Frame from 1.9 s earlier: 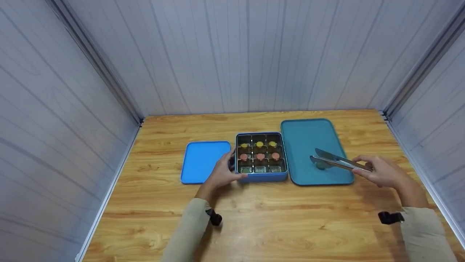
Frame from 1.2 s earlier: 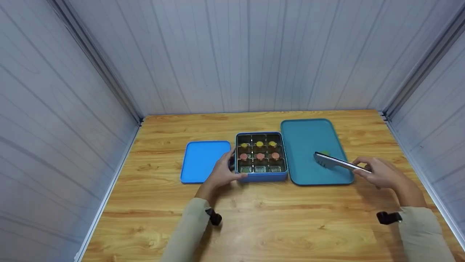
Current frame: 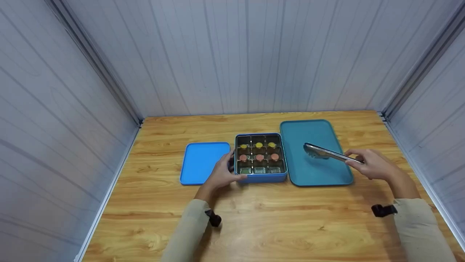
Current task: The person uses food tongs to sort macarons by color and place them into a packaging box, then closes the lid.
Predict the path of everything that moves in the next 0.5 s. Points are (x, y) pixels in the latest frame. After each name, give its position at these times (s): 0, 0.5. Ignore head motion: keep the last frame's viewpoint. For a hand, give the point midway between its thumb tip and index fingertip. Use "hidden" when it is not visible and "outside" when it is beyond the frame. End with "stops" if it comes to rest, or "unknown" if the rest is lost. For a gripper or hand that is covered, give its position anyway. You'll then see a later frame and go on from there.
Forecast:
metal food tongs: (331, 154) (317, 151)
right hand: (341, 159) (327, 155)

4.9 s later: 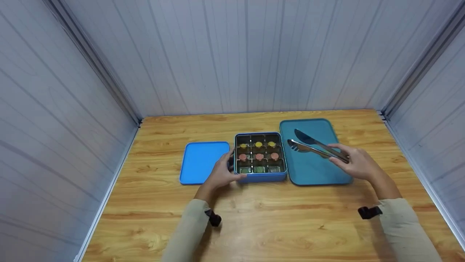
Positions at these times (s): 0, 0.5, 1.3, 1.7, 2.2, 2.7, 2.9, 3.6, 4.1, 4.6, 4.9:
metal food tongs: (319, 148) (334, 147) (341, 153) (341, 155) (342, 155) (341, 155) (341, 155) (335, 152) (325, 149) (315, 151) (308, 152)
right hand: (325, 152) (340, 152) (349, 158) (348, 161) (349, 161) (349, 163) (350, 163) (344, 159) (335, 155) (323, 155) (316, 156)

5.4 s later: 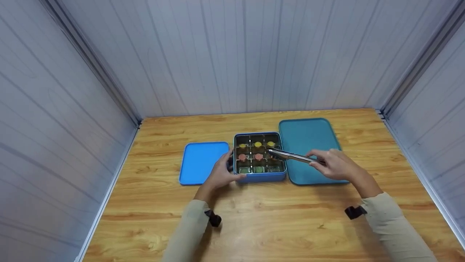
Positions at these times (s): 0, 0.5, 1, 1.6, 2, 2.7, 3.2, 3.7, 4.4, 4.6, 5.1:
metal food tongs: (295, 156) (293, 162) (294, 159) (295, 154) (308, 147) (332, 139) (349, 135) (362, 136) (361, 143) (361, 143) (362, 147)
right hand: (304, 160) (302, 164) (303, 162) (304, 158) (316, 152) (340, 146) (356, 144) (369, 143) (368, 149) (368, 151) (366, 155)

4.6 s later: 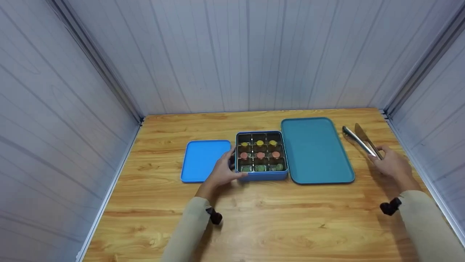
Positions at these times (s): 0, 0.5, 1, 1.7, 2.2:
left hand: (239, 157) (240, 157) (240, 156) (231, 146) (216, 141)
right hand: (371, 151) (369, 155) (368, 155) (358, 138) (306, 128)

